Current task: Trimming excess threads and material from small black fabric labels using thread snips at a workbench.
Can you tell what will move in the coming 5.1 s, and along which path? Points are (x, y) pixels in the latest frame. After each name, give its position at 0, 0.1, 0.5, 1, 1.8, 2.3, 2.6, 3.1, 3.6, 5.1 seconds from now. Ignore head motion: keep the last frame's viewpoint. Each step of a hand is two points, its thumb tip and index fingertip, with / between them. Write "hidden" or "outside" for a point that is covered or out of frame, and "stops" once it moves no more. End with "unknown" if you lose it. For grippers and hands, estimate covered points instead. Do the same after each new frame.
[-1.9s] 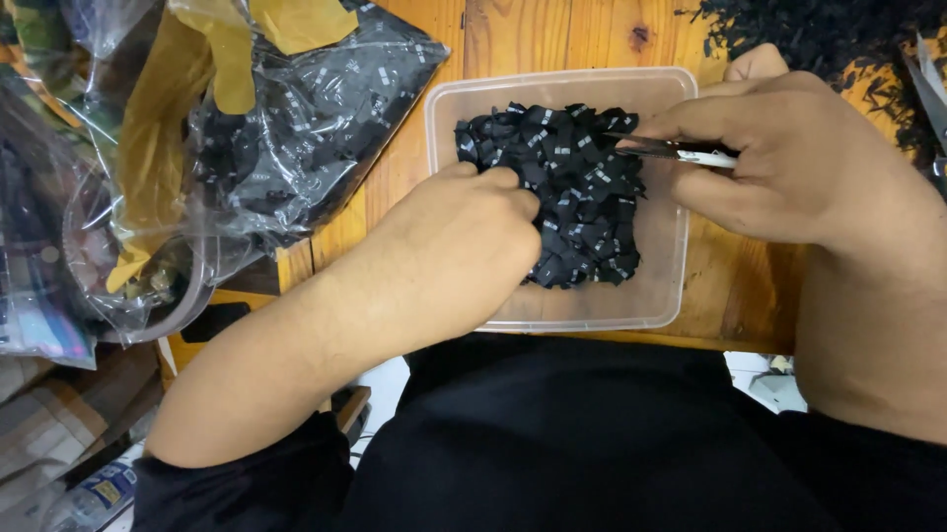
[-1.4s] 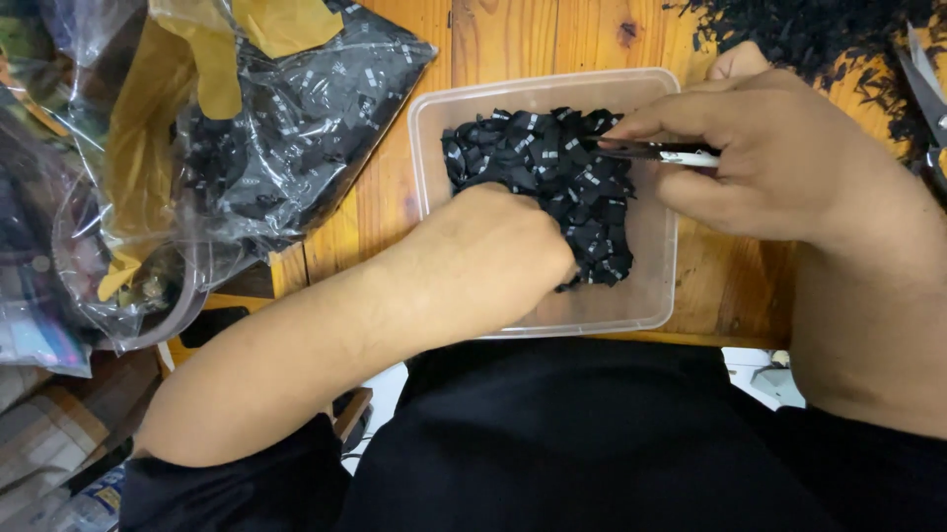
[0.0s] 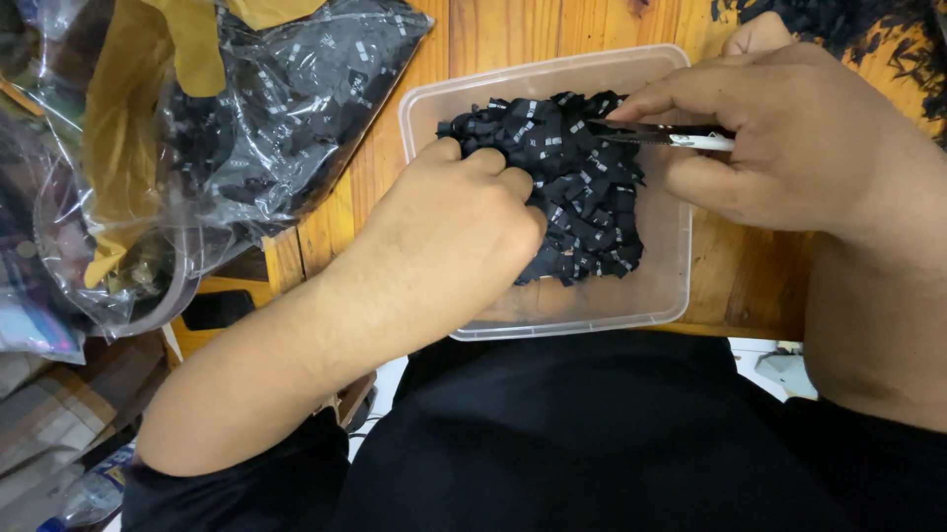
left hand: (496, 236)/(499, 251) (489, 235)/(494, 257) (507, 245)/(499, 252) (485, 224)/(487, 242) (485, 197)/(497, 208) (534, 266)/(539, 221) (474, 170)/(519, 178) (554, 282)/(549, 235) (532, 229)/(509, 220) (500, 223)/(502, 132)

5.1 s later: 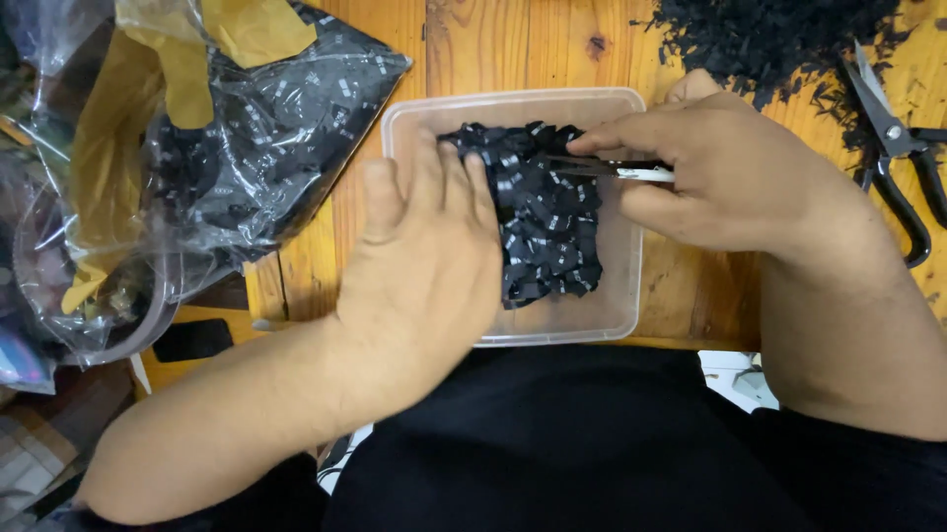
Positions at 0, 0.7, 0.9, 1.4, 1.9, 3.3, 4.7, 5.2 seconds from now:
black and white thread snips: (616, 168) (613, 165) (614, 166) (609, 169) (688, 86) (681, 28) (596, 39) (597, 50)
clear plastic tub of black labels: (516, 217) (541, 273) stops
small black fabric label: hidden hidden hidden hidden hidden (579, 21) outside outside
left hand: (474, 242)/(474, 158) (432, 251)/(456, 250) (433, 171)/(431, 167) (481, 173)/(494, 186) (564, 169)/(556, 168) (568, 33)/(559, 23) (553, 7)/outside (555, 14)/(558, 5)
right hand: (629, 185)/(578, 146) (628, 184)/(572, 142) (623, 182)/(569, 140) (627, 185)/(569, 140) (659, 107)/(603, 83) (596, 69)/(595, 43) (612, 67)/(594, 96) (612, 76)/(596, 90)

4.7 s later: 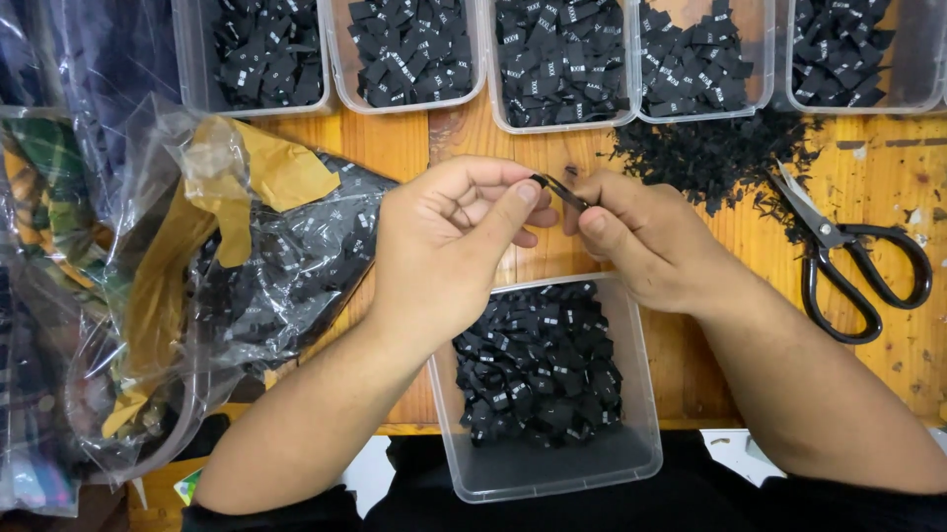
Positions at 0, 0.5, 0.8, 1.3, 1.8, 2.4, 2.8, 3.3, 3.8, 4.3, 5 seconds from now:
black and white thread snips: (570, 197) (571, 200) (571, 200) (573, 201) (572, 202) (595, 194) (675, 174) (647, 219) (633, 211) (607, 208) (591, 229)
small black fabric label: (537, 180) (540, 183) (543, 186) (549, 187) (547, 188) (548, 188) (582, 162) (586, 225) (573, 243) (561, 219) (557, 219)
left hand: (534, 191)/(535, 182) (536, 196)/(537, 186) (540, 199)/(541, 189) (546, 204)/(546, 190) (545, 204)/(546, 193) (541, 204)/(546, 179) (553, 249)/(593, 178) (583, 259)/(599, 166) (571, 259)/(564, 256) (556, 229)/(559, 221) (551, 229)/(555, 217)
right hand: (585, 221)/(573, 233) (585, 222)/(574, 226) (585, 223)/(571, 227) (585, 221)/(576, 228) (582, 219)/(579, 231) (616, 213)/(610, 208) (646, 204)/(620, 182) (599, 243)/(614, 246) (583, 237)/(590, 239) (625, 238)/(590, 232) (600, 253)/(592, 241)

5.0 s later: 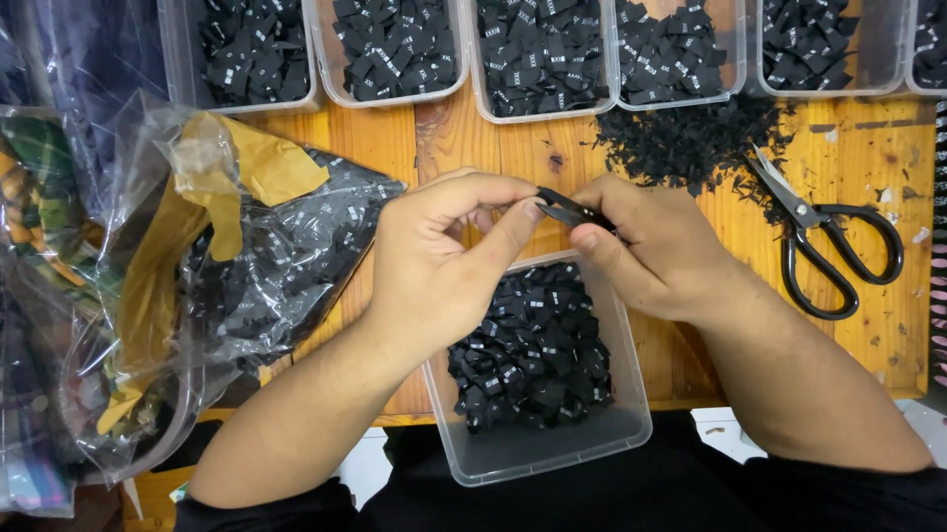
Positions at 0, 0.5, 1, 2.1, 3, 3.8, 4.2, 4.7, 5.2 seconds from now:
black and white thread snips: (574, 211) (574, 212) (572, 213) (570, 215) (599, 160) (612, 164) (586, 184) stops
left hand: (534, 209)/(537, 197) (537, 211)/(539, 200) (535, 212)/(538, 201) (533, 213)/(536, 208) (226, 53)/(222, 49) (455, 176)/(449, 188) (458, 220)/(467, 232) (497, 345)/(493, 373) (480, 358)/(490, 375)
right hand: (583, 233)/(576, 224) (583, 232)/(583, 231) (581, 231)/(580, 232) (576, 232)/(584, 237) (612, 175)/(605, 201) (610, 182)/(623, 154) (580, 197)/(597, 164) (586, 195)/(605, 173) (585, 197)/(603, 171)

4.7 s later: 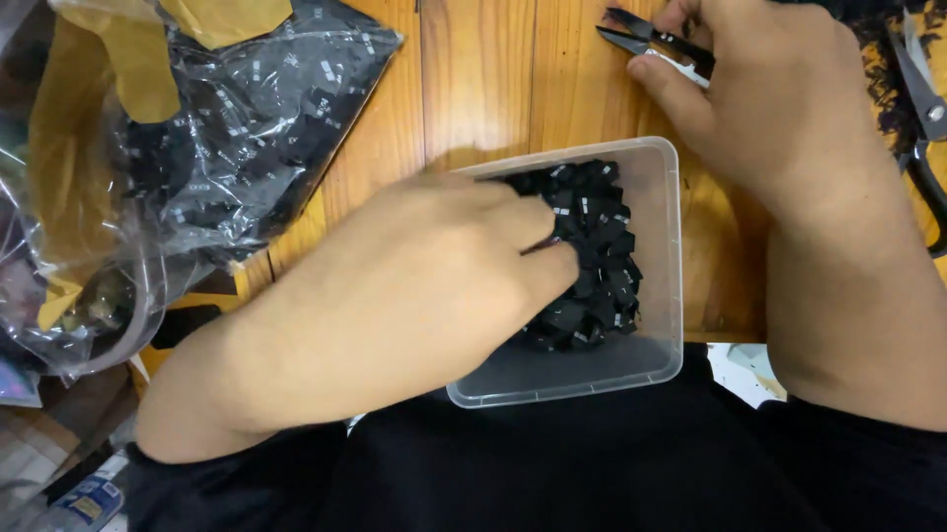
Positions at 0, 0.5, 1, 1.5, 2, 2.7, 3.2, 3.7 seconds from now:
left hand: (511, 257)/(503, 293) (486, 269)/(496, 290) (451, 235)/(493, 251) (487, 254)/(498, 282) (483, 223)/(458, 265) (522, 279)/(532, 263) (490, 236)/(523, 237) (547, 368)/(533, 374)
right hand: (644, 62)/(680, 28) (643, 64)/(678, 24) (645, 63)/(676, 18) (647, 65)/(676, 9) (645, 67)/(676, 7) (643, 64)/(672, 7) (644, 68)/(671, 11) (640, 69)/(672, 20)

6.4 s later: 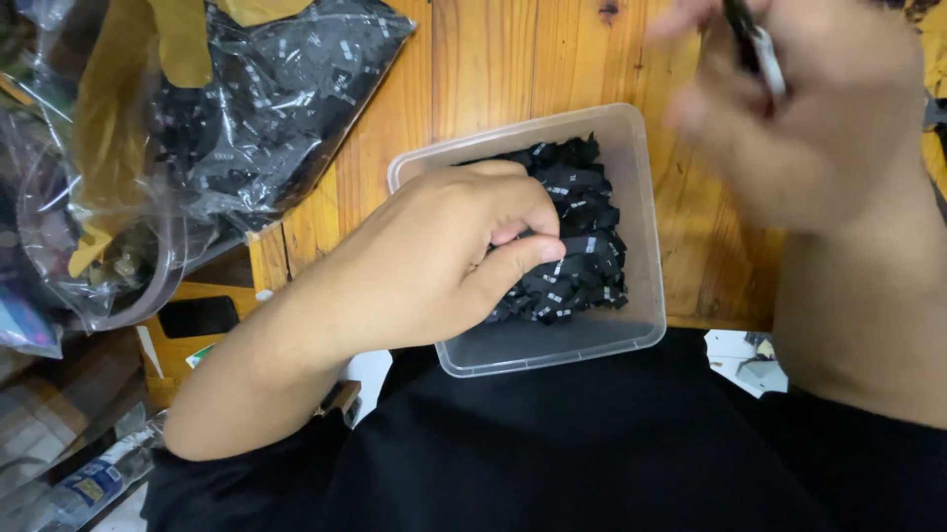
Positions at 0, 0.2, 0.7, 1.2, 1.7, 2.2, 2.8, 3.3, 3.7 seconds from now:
black and white thread snips: (755, 47) (654, 221) (638, 217) (647, 230) (653, 213) (694, 161) (644, 145) (619, 155) (622, 161)
small black fabric label: hidden hidden hidden hidden hidden (587, 180) (550, 148) (539, 143) (549, 153)
left hand: (553, 245)/(534, 261) (560, 238)/(541, 247) (561, 231)/(549, 240) (555, 216)/(541, 232) (498, 69)/(478, 126) (569, 193)/(569, 151) (548, 163)/(540, 136) (528, 164)/(532, 134) (542, 166)/(542, 141)
right hand: (658, 166)/(644, 80) (599, 272)/(582, 216) (599, 288)/(589, 221) (628, 260)/(615, 238) (613, 238)/(615, 225) (600, 185)/(609, 188) (648, 180)/(609, 130) (620, 186)/(605, 161) (621, 193)/(607, 164)

